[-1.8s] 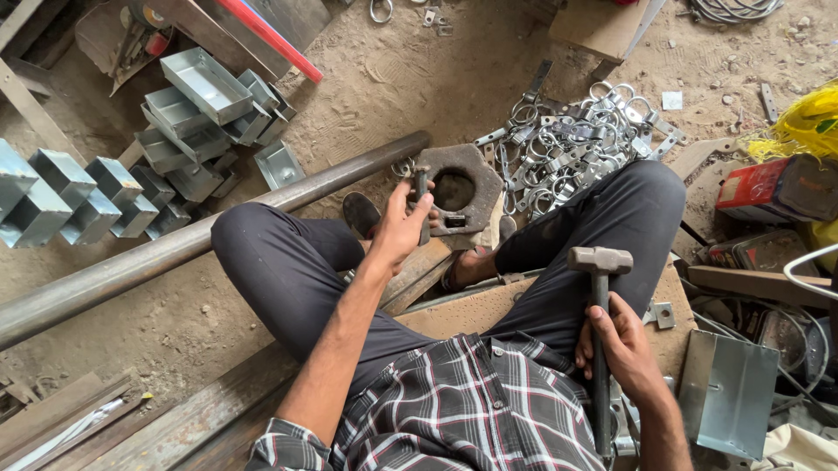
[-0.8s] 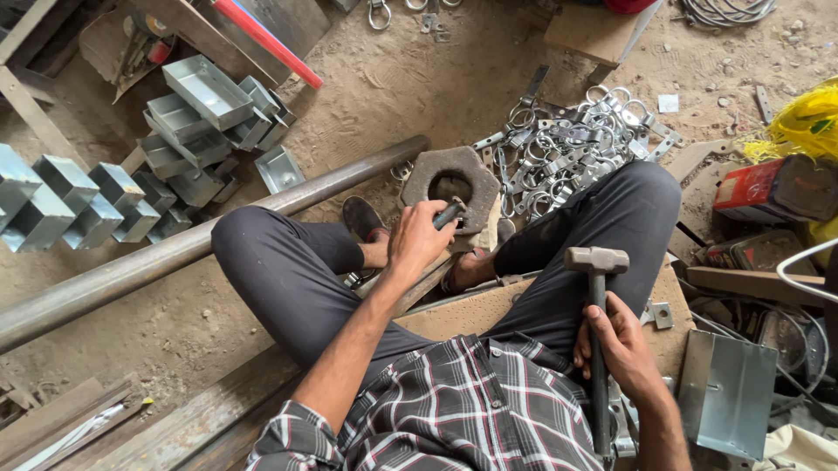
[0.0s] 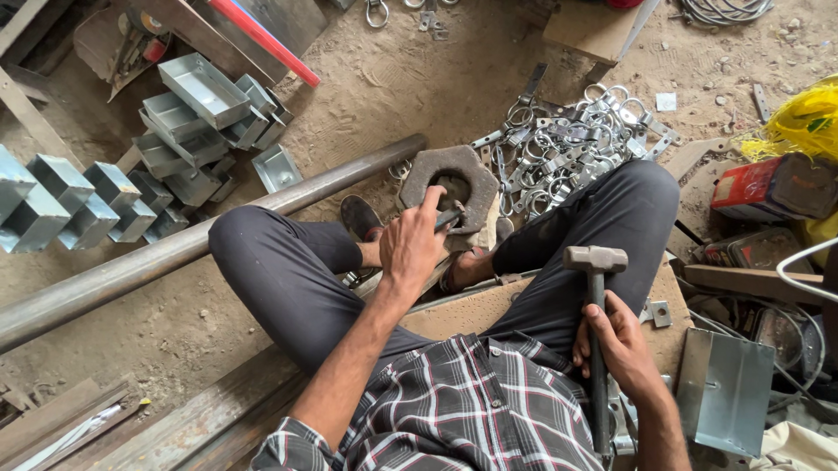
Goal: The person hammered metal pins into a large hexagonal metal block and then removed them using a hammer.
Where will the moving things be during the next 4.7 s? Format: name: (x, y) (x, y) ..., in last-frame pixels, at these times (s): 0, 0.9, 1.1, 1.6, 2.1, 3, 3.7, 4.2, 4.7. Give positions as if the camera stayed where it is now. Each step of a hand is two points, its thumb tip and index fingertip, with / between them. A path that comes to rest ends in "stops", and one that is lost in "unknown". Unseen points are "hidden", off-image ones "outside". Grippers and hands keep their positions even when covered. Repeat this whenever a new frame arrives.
steel punch: (445, 218) (441, 192) (455, 206) (456, 191) (455, 198) (471, 191) (453, 202) (450, 216) (457, 195)
left hand: (436, 225)/(437, 200) (456, 204)/(451, 187) (466, 212)/(465, 193) (467, 200)/(457, 179) (464, 207)/(454, 189) (478, 209)/(465, 176) (458, 223)/(450, 197) (451, 226)/(446, 211) (460, 206)/(453, 192)

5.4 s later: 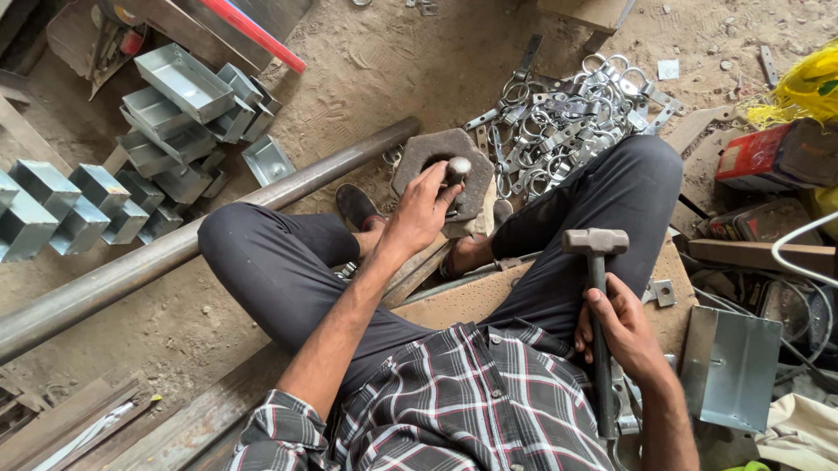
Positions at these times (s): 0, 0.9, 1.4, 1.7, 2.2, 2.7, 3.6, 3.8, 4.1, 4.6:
small sledge hammer: (598, 297) (599, 299) (598, 300) (599, 299) (598, 299) (599, 297) (583, 285) (560, 251) (523, 227) (512, 212)
steel punch: (454, 178) (461, 182) (464, 184) (465, 184) (464, 184) (464, 185) (466, 190) (460, 201) stops
left hand: (460, 185)/(452, 168) (467, 193)/(462, 175) (469, 197)/(467, 176) (469, 197)/(468, 175) (468, 196)/(466, 174) (469, 196)/(466, 175) (473, 204)/(465, 178) (469, 212)/(468, 187) stops
right hand: (590, 289)/(584, 296) (591, 292)/(584, 299) (590, 291)/(584, 299) (591, 291)/(584, 298) (591, 290)/(583, 296) (591, 289)/(583, 297) (580, 278)/(571, 290) (554, 259)/(556, 256) (525, 238)/(534, 226) (510, 230)/(522, 222)

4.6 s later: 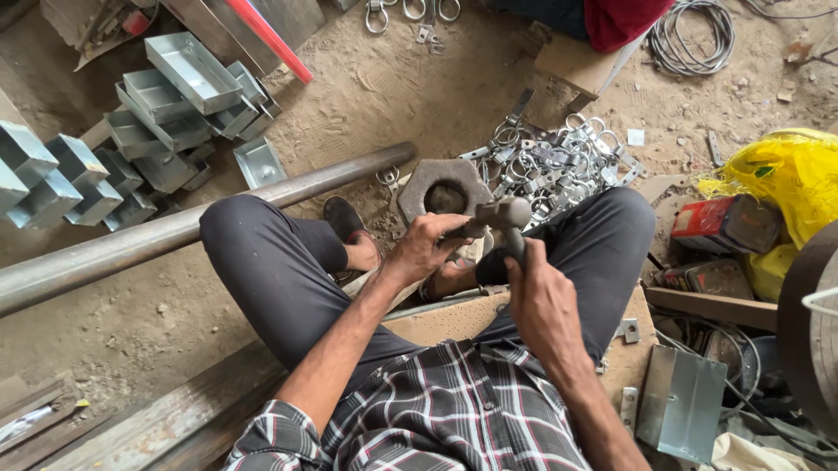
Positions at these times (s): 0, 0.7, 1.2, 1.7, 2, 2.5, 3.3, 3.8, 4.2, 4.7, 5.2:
small sledge hammer: (516, 243) (566, 270) (582, 300) (582, 308) (580, 305) (572, 308) (578, 315) (573, 311) (584, 310) (591, 305) (591, 306)
steel punch: (461, 232) (459, 230) (423, 209) (420, 216) (419, 232) (428, 241) (425, 235) (413, 239) (429, 238) (426, 220) (430, 195)
left hand: (470, 243)/(473, 223) (466, 244)/(470, 222) (438, 226)/(441, 207) (435, 224)/(432, 211) (439, 235)/(425, 216) (441, 244)/(434, 228) (436, 236)/(430, 239) (426, 239)/(418, 227) (417, 248)/(432, 229) (439, 228)/(427, 215) (439, 204)/(424, 181)
right hand: (514, 260)/(524, 254) (538, 272)/(539, 272) (571, 303)/(568, 305) (575, 309)/(567, 314) (573, 308)/(565, 314) (566, 307)/(556, 311) (572, 314)/(561, 322) (569, 311)/(555, 320) (576, 308)/(565, 312) (585, 304)/(574, 309) (585, 303)/(576, 309)

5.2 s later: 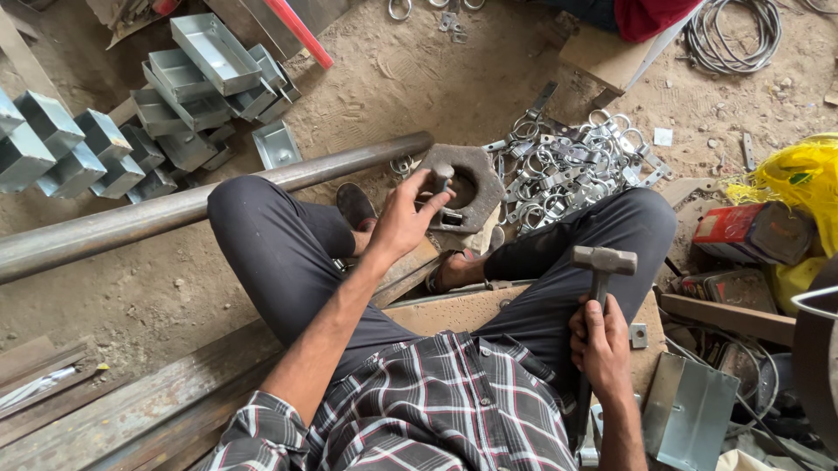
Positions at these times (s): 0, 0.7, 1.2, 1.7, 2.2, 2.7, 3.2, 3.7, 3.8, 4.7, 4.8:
small sledge hammer: (597, 304) (597, 303) (597, 316) (669, 416) (640, 398) (648, 353) (656, 376) (605, 349) (595, 346) (610, 319) (609, 319)
steel punch: (439, 184) (446, 196) (451, 230) (591, 346) (449, 280) (432, 286) (482, 299) (549, 337) (543, 338) (450, 217) (448, 217)
small metal pin: (452, 215) (457, 215) (481, 247) hidden hidden hidden hidden hidden hidden hidden hidden
small metal pin: hidden hidden hidden hidden hidden hidden (612, 353) (570, 358) (552, 353) (466, 222) (464, 222)
left hand: (447, 194)/(433, 169) (449, 217)/(445, 191) (467, 246)/(462, 232) (605, 385)/(611, 348) (473, 298)/(459, 291) (453, 300)/(442, 298) (508, 325)/(503, 307) (561, 358)/(556, 333) (550, 360)/(549, 333) (464, 229)/(462, 214) (462, 226)/(457, 212)
right hand: (591, 301)/(581, 306) (593, 302)/(582, 305) (571, 319)/(584, 314) (626, 410)/(646, 410) (617, 394)/(632, 400) (631, 343)/(646, 355) (608, 365)/(635, 364) (568, 366)/(593, 335) (560, 365)/(583, 333) (599, 340)/(595, 311) (597, 340)/(594, 312)

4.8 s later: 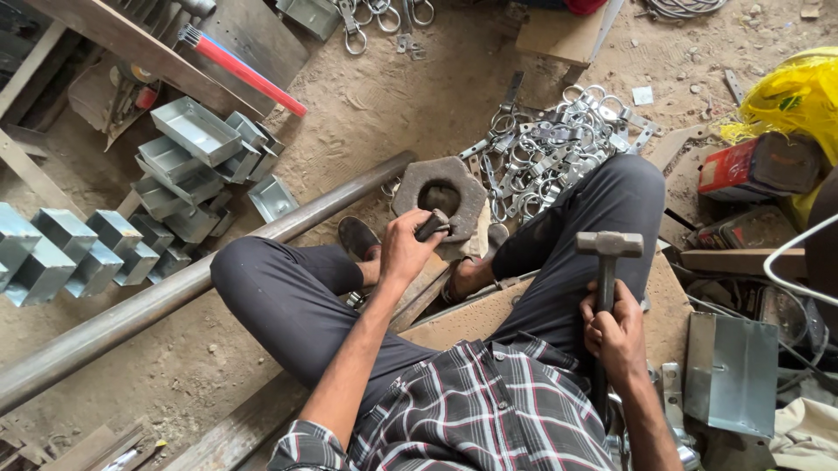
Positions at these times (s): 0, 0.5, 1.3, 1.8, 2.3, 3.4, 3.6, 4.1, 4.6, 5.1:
small sledge hammer: (605, 294) (610, 295) (609, 297) (608, 298) (608, 299) (582, 283) (567, 269) (560, 240) (572, 242) (576, 288)
steel punch: (429, 228) (425, 220) (454, 199) (458, 199) (462, 203) (458, 223) (458, 229) (462, 230) (446, 223) (395, 200)
left hand: (445, 233)/(436, 221) (435, 211)/(437, 203) (474, 213)/(465, 194) (480, 213)/(468, 193) (480, 219)/(468, 202) (477, 231)/(470, 212) (478, 236)/(473, 218) (473, 233)/(470, 211) (462, 228)/(456, 210) (422, 198)/(416, 195)
right hand: (597, 317)/(590, 290) (600, 315)/(594, 288) (599, 318)/(592, 292) (599, 321)/(593, 293) (599, 321)/(592, 293) (582, 286)/(576, 287) (565, 281)/(573, 275) (557, 256)/(559, 242) (559, 253)/(566, 240) (577, 293)/(573, 301)

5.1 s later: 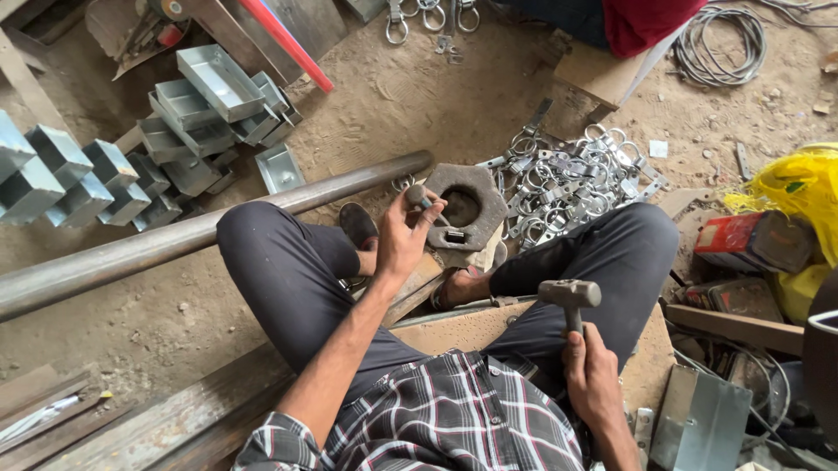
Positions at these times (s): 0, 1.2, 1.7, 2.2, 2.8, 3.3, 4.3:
small sledge hammer: (574, 324) (570, 313) (559, 304) (495, 242) (495, 230) (493, 247) (495, 232)
steel punch: (416, 203) (456, 209) (457, 227) (455, 229) (449, 228) (450, 233) hidden
left hand: (444, 207)/(437, 202) (471, 224)/(463, 203) (471, 238)/(466, 217) (476, 237)/(468, 216) (467, 235)/(464, 222) (466, 242)/(462, 222) (469, 239)/(455, 216)
right hand: (575, 329)/(568, 336) (569, 316)/(561, 324) (557, 310)/(560, 315) (503, 257)/(512, 263) (498, 249)/(505, 247) (496, 264)/(507, 261) (506, 250)/(515, 248)

